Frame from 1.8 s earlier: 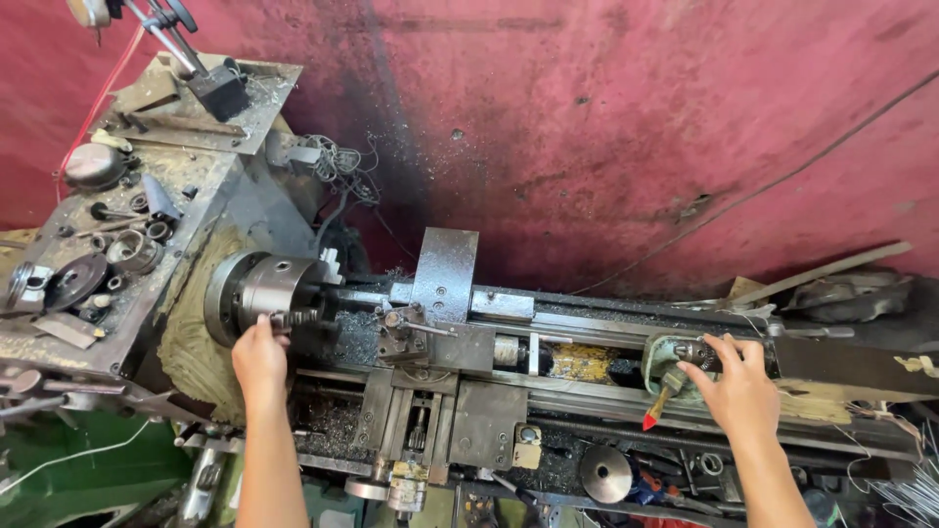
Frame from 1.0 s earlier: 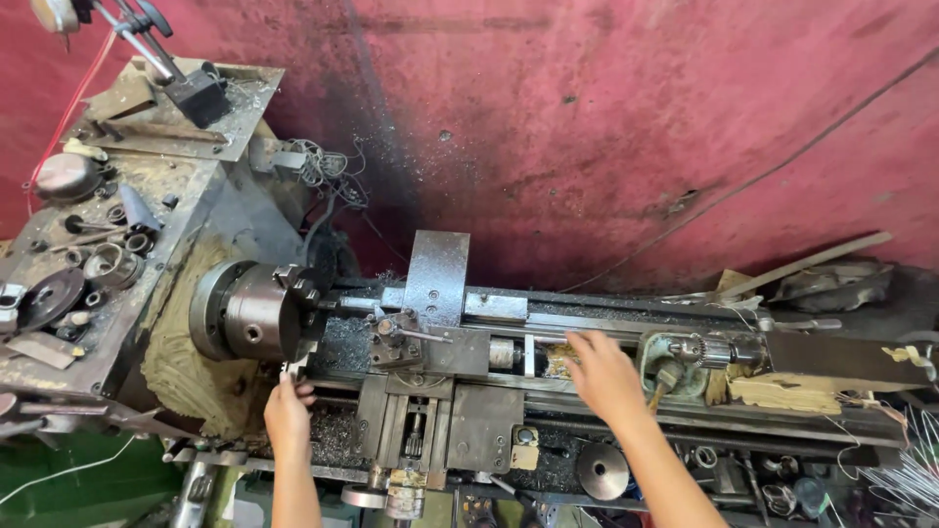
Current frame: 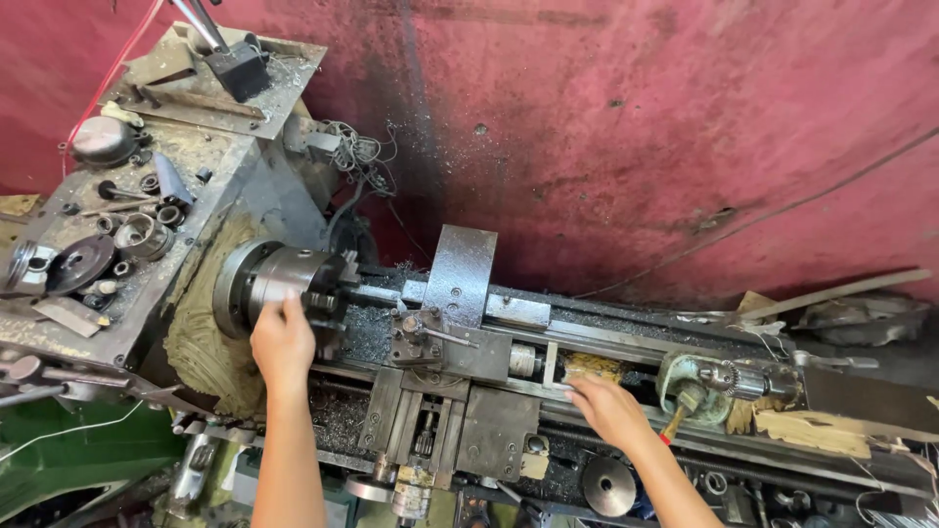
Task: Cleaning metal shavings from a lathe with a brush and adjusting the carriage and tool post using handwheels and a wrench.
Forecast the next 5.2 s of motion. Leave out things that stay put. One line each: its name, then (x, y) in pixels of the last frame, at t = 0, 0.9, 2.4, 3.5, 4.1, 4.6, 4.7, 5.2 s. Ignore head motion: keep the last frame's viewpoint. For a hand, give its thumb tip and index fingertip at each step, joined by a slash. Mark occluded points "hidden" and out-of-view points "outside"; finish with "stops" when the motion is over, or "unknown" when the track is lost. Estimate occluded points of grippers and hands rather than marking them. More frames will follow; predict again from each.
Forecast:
steel three-jaw lathe chuck: (291, 293) (289, 298) (276, 291) (290, 297) (296, 292) (269, 299) (278, 283) (288, 298)
left hand: (290, 292)/(296, 310) (289, 366)/(291, 381) (328, 256)/(323, 290) (293, 359)/(300, 380) (298, 274)/(295, 300) (329, 246)/(309, 264) (308, 267)/(300, 287) (292, 366)/(310, 380)
right hand: (569, 397)/(568, 385) (570, 357)/(569, 356) (575, 364)/(578, 354) (569, 388)/(568, 373) (561, 359)/(561, 356) (560, 389)/(561, 402) (562, 399)/(563, 388) (569, 366)/(569, 358)

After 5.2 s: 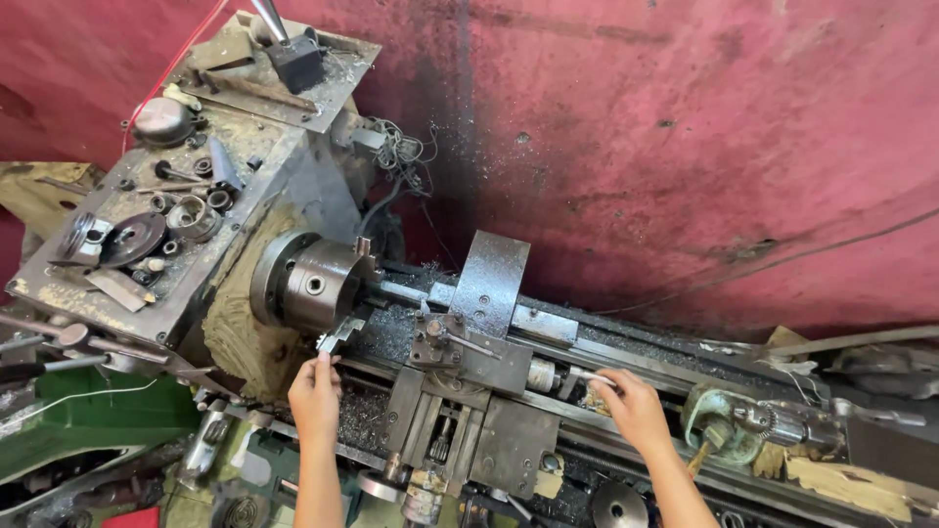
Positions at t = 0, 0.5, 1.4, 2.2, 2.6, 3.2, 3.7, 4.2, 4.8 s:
left hand: (321, 354)/(336, 370) (322, 350)/(336, 364) (401, 251)/(378, 264) (325, 344)/(343, 349) (325, 337)/(341, 349) (375, 268)/(359, 280) (322, 362)/(331, 378) (330, 354)/(346, 360) (325, 355)/(334, 365)
right hand: (596, 385)/(596, 376) (582, 381)/(583, 379) (585, 406)/(591, 395) (578, 392)/(577, 389) (577, 416)/(579, 401) (584, 372)/(585, 368) (577, 384)/(578, 390) (577, 416)/(580, 401) (586, 379)/(592, 370)

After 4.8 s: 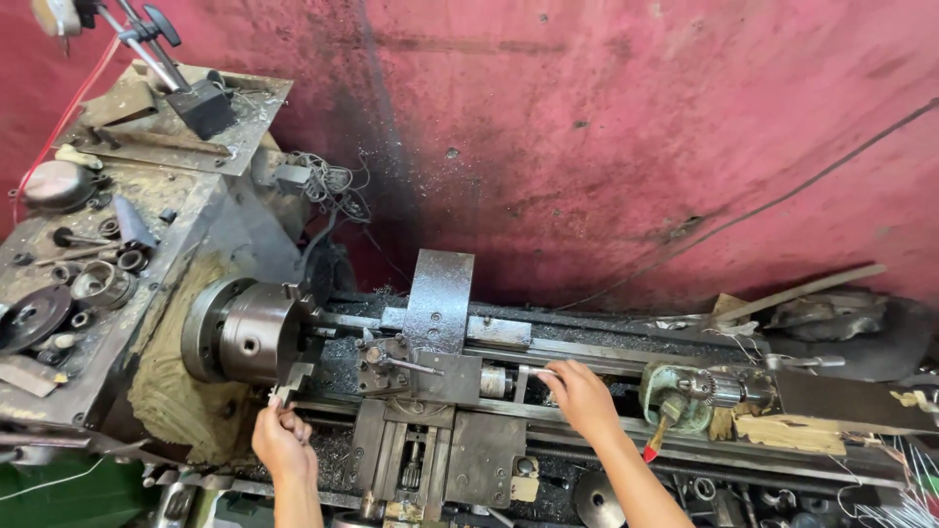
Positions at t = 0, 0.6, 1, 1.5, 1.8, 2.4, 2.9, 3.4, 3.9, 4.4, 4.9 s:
left hand: (276, 400)/(288, 410) (278, 306)/(274, 327) (287, 318)/(283, 336) (282, 424)/(293, 431) (282, 418)/(303, 414) (286, 397)/(306, 397) (286, 398)/(302, 400) (284, 397)/(303, 397) (316, 373)/(329, 372) (324, 411)/(333, 411) (392, 438)/(389, 433)
right hand: (543, 378)/(549, 368) (537, 386)/(537, 392) (537, 415)/(541, 398) (541, 402)/(543, 390) (541, 374)/(544, 364) (532, 390)/(535, 395) (535, 414)/(539, 400) (537, 416)/(539, 399) (537, 416)/(537, 402) (535, 414)/(533, 393) (624, 441)/(628, 421)

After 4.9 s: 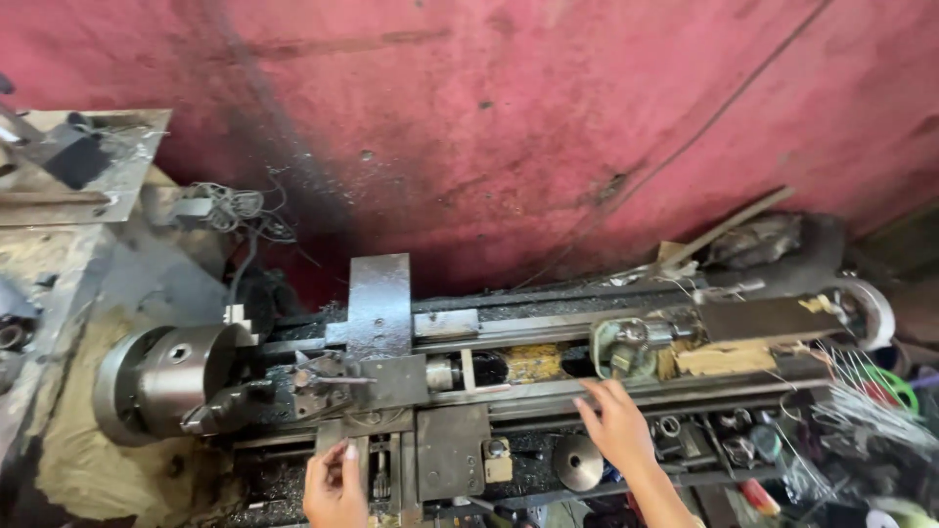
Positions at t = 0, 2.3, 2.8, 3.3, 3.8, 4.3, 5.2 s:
red-tipped paintbrush: (621, 370) (570, 388) (596, 390) (592, 398) (582, 397) (546, 395) (638, 403)
right hand: (579, 402)/(581, 382) (578, 389)/(580, 383) (604, 391)/(607, 386) (603, 397)/(603, 393) (595, 395)/(596, 390) (556, 395)/(555, 388) (647, 406)/(653, 398)

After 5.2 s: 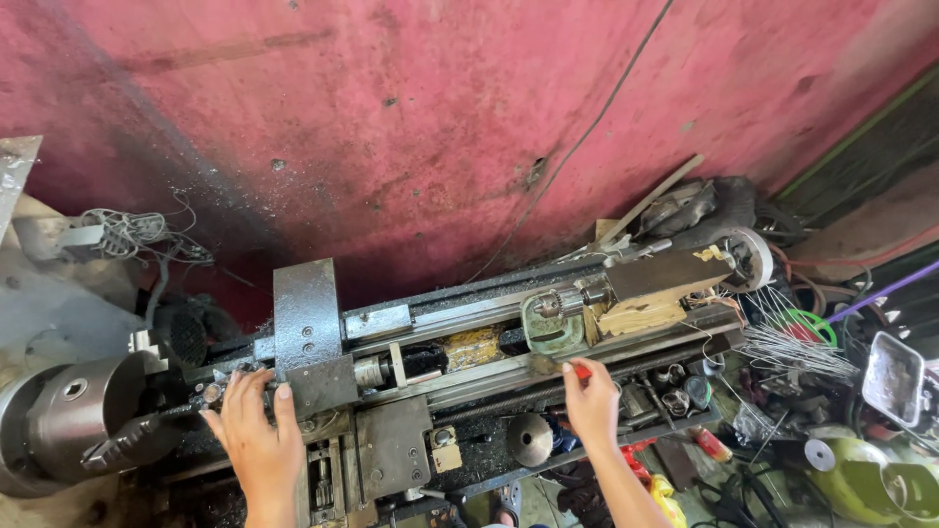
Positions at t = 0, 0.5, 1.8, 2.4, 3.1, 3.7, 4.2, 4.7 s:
red-tipped paintbrush: (559, 368) (547, 380) (621, 343) (632, 337) (647, 336) (594, 351) (576, 348) (567, 347)
right hand: (565, 370)/(571, 362) (542, 393)/(548, 383) (612, 356)/(616, 341) (624, 344)/(627, 332) (649, 346)/(647, 337) (592, 364)/(595, 351) (585, 359)/(588, 347) (572, 359)/(577, 346)

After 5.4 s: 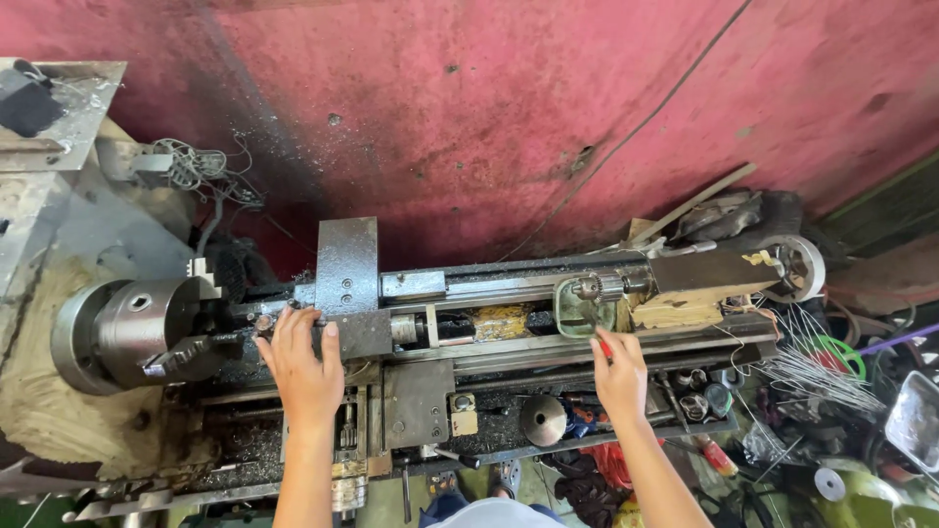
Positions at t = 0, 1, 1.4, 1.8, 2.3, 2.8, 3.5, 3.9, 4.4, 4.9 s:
red-tipped paintbrush: (599, 330) (578, 336) (561, 336) stops
left hand: (332, 325)/(321, 314) (242, 353)/(230, 342) (121, 370)/(134, 382) (136, 350)/(150, 368) (154, 347)/(182, 373) (152, 347)/(182, 365) (143, 327)/(173, 350) (140, 283)/(178, 330) (170, 414)/(176, 431) (192, 393)/(212, 385)
right hand: (594, 341)/(595, 331) (558, 375)/(567, 342) (567, 315)/(578, 293) (577, 296)/(587, 282) (487, 339)/(488, 313) (453, 349)/(455, 333) stops

